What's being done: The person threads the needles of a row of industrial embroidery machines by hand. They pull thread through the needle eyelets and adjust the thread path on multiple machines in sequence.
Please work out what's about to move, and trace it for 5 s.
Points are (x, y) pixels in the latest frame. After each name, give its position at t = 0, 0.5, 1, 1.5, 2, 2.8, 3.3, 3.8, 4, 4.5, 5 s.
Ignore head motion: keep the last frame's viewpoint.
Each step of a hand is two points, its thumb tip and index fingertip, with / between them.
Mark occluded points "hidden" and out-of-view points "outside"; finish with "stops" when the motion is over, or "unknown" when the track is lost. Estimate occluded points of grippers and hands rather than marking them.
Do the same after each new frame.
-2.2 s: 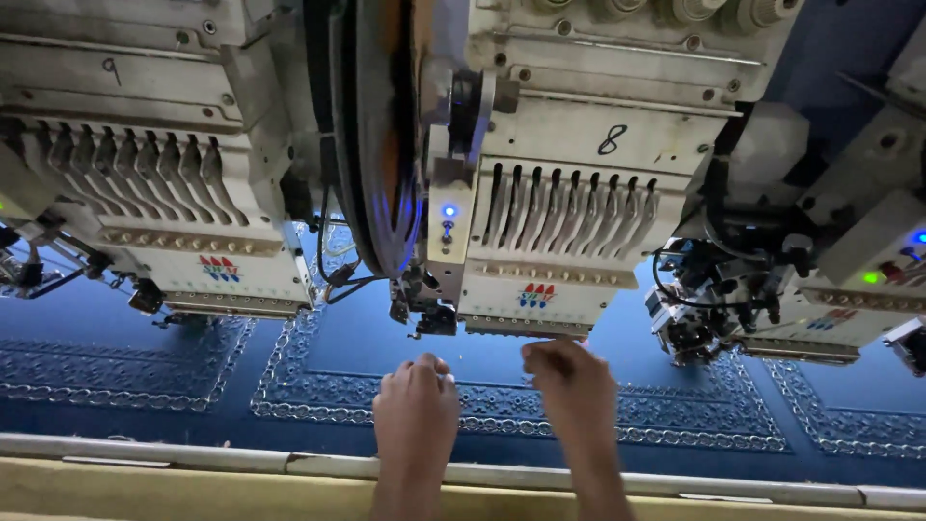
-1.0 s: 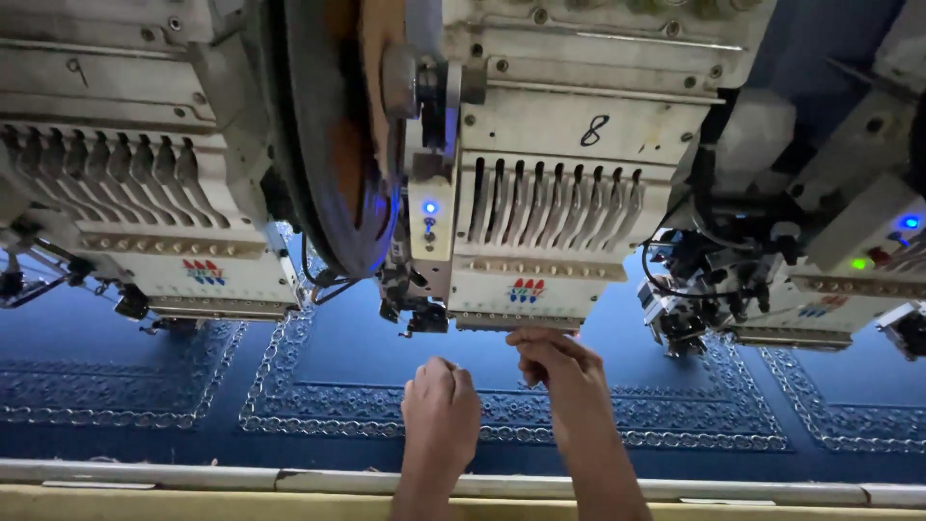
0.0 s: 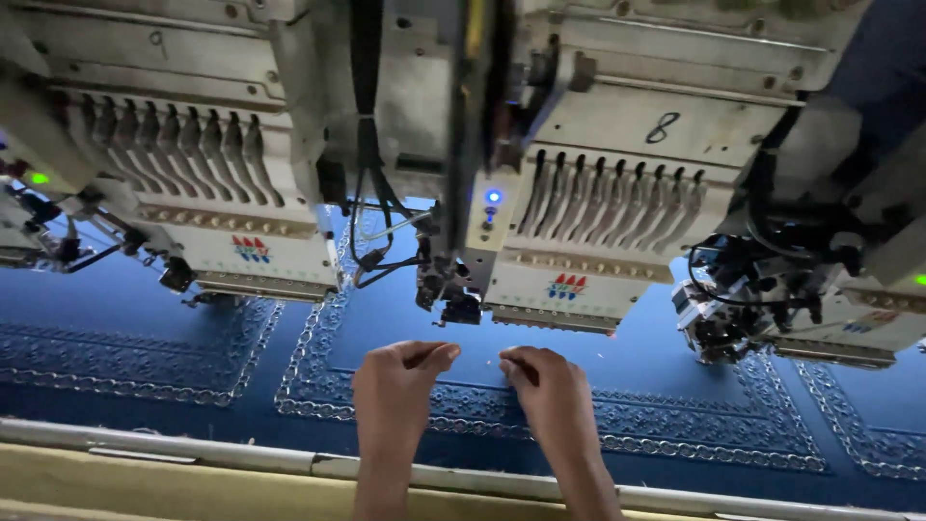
thin embroidery thread: (482, 353) (478, 370) (563, 359) (569, 353) (571, 392) (607, 350) (602, 355) hidden hidden hidden hidden
left hand: (457, 348)/(453, 352) (464, 351)/(459, 362) (491, 357)/(488, 371) (496, 362)/(494, 378) (530, 375)/(539, 388) (608, 367)/(619, 379) (600, 370)/(614, 374) (661, 432)/(657, 426) outside unknown
right hand: (504, 364)/(500, 353) (489, 368)/(507, 390) (626, 363)/(618, 360) (631, 347)/(619, 353) (602, 402)/(599, 413) (609, 346)/(595, 342) (615, 346)/(603, 360) (663, 452)/(631, 434) outside/(657, 513) unknown

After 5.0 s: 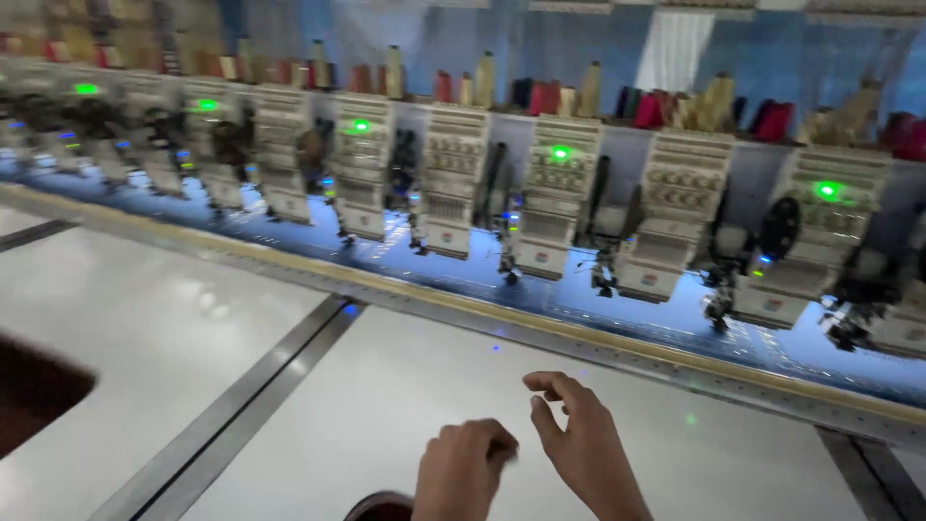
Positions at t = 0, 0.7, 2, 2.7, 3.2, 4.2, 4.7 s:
left hand: (505, 451)/(514, 451) outside unknown
right hand: (537, 403)/(525, 383) outside unknown

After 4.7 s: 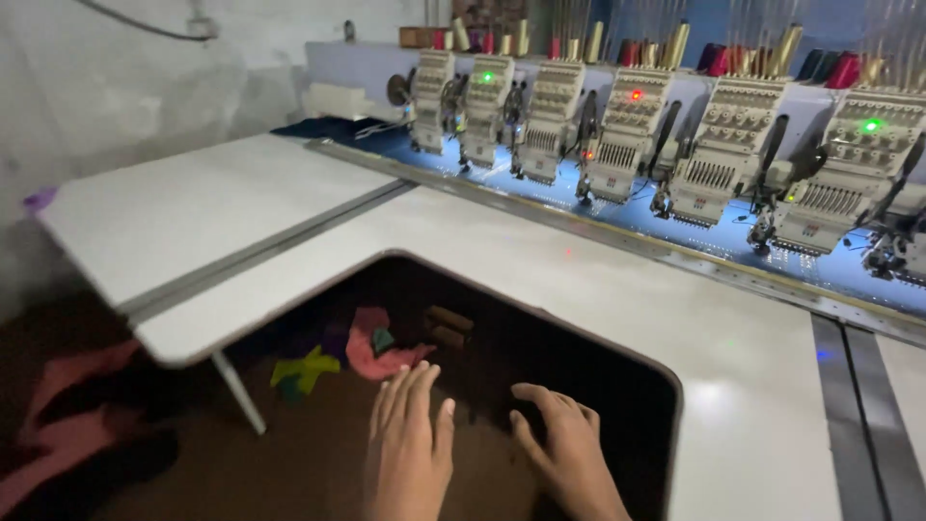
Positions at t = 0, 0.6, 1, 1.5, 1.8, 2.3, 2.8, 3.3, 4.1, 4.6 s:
left hand: (447, 404)/(435, 370) (498, 234)/(497, 219) (532, 187)/(533, 180) (574, 180)/(575, 179) (588, 182)/(589, 180) (590, 186)/(593, 184) (594, 186)/(596, 187) (584, 196)/(588, 197) (579, 201)/(585, 204) (596, 189)/(597, 192)
right hand: (514, 419)/(511, 394) (534, 269)/(539, 262) (562, 219)/(563, 218) (586, 193)/(586, 195) (599, 181)/(601, 182) (598, 184)/(597, 189) (600, 178)/(596, 184) (600, 186)/(599, 190) (596, 191)/(595, 194) (602, 186)/(599, 193)

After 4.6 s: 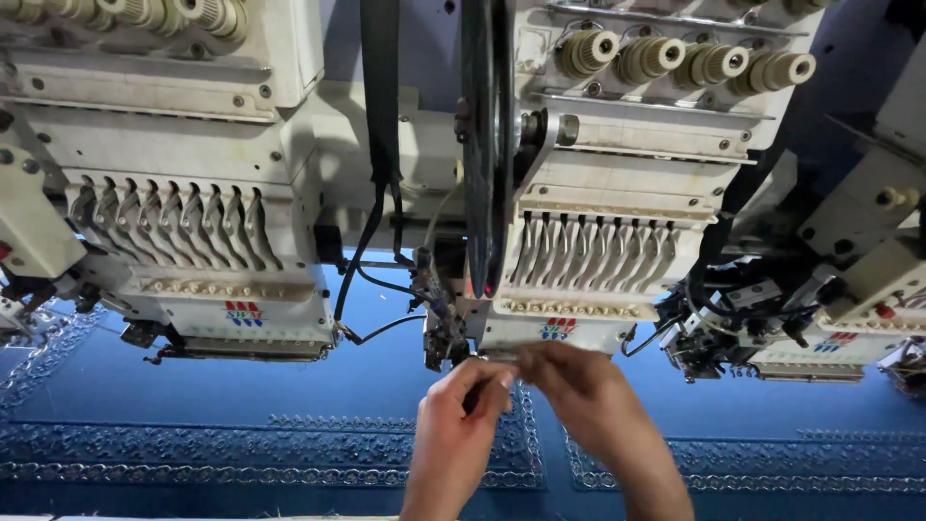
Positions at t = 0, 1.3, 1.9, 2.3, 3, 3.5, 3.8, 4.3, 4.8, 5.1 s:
thin embroidery thread: (511, 368) (511, 390) (525, 397) (487, 401) (520, 416) (508, 381) (503, 370) (513, 362) (499, 367) (492, 364)
left hand: (506, 380)/(516, 394) (512, 443)/(518, 476) (510, 388)/(528, 370) (502, 428)/(515, 420) (518, 416)/(526, 419) (492, 383)/(487, 407) (484, 369)/(504, 385) (516, 361)/(522, 366) (505, 376)/(516, 375) (492, 381)/(480, 364)
right hand: (521, 357)/(508, 367) (534, 362)/(516, 359) (531, 431)/(536, 444) (509, 482)/(475, 379) (523, 448)/(513, 455) (531, 381)/(525, 396) (520, 370)/(514, 372) (521, 359)/(516, 349) (509, 368)/(508, 357) (507, 367)/(507, 356)

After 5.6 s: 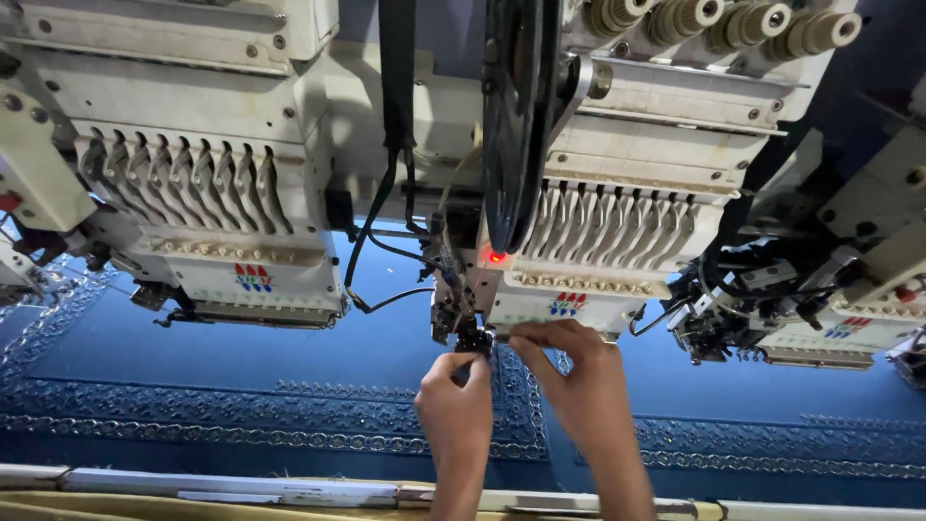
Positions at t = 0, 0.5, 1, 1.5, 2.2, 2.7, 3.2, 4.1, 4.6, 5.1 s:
thin embroidery thread: (495, 342) (490, 373) (491, 355) (492, 353) (492, 353) (493, 355) (494, 353) (500, 346) stops
left hand: (477, 361)/(484, 361) (480, 377)/(482, 368) (476, 361)/(478, 336) (479, 362)/(480, 335) (478, 362)/(481, 336) (475, 361)/(482, 337) (475, 361)/(486, 349) (495, 353)/(490, 354) (480, 359)/(485, 339) (493, 350)/(493, 362)
right hand: (515, 344)/(510, 335) (496, 379)/(496, 392) (501, 357)/(507, 384) (500, 356)/(502, 379) (500, 359)/(503, 381) (504, 357)/(506, 382) (505, 355)/(504, 377) (514, 354)/(502, 367) (509, 355)/(505, 361) (521, 366)/(503, 350)

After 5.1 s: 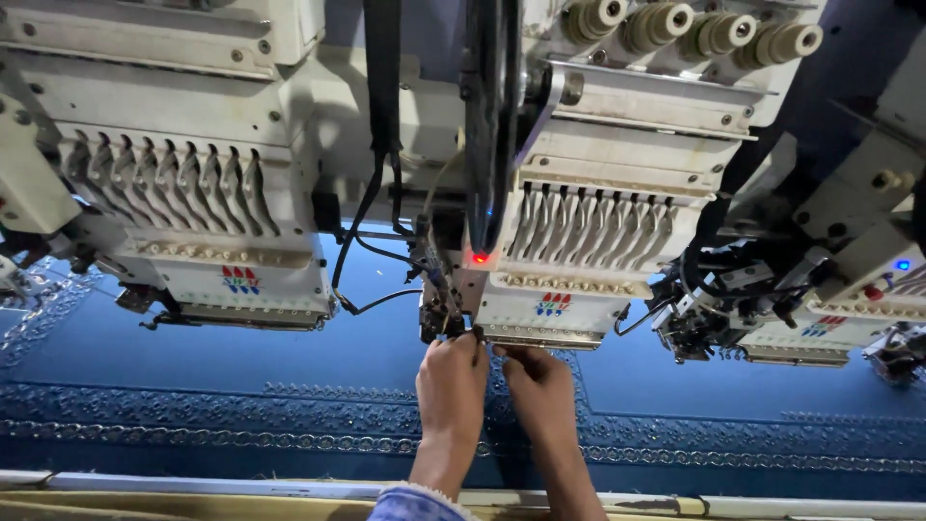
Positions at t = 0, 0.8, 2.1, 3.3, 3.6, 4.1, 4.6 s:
thin embroidery thread: (491, 344) (484, 347) (486, 370) (486, 389) (489, 362) (488, 363) hidden
left hand: (482, 350)/(481, 361) (370, 366)/(377, 366) (462, 424)/(457, 431) (484, 490)/(496, 487) (460, 433)/(460, 434) (457, 429)/(453, 434) (465, 434)/(462, 428)
right hand: (509, 364)/(491, 349) (508, 379)/(487, 363) (502, 371)/(493, 354) (486, 375)/(498, 401) (518, 329)/(497, 324) (494, 339)/(490, 354) (507, 406)/(491, 395)

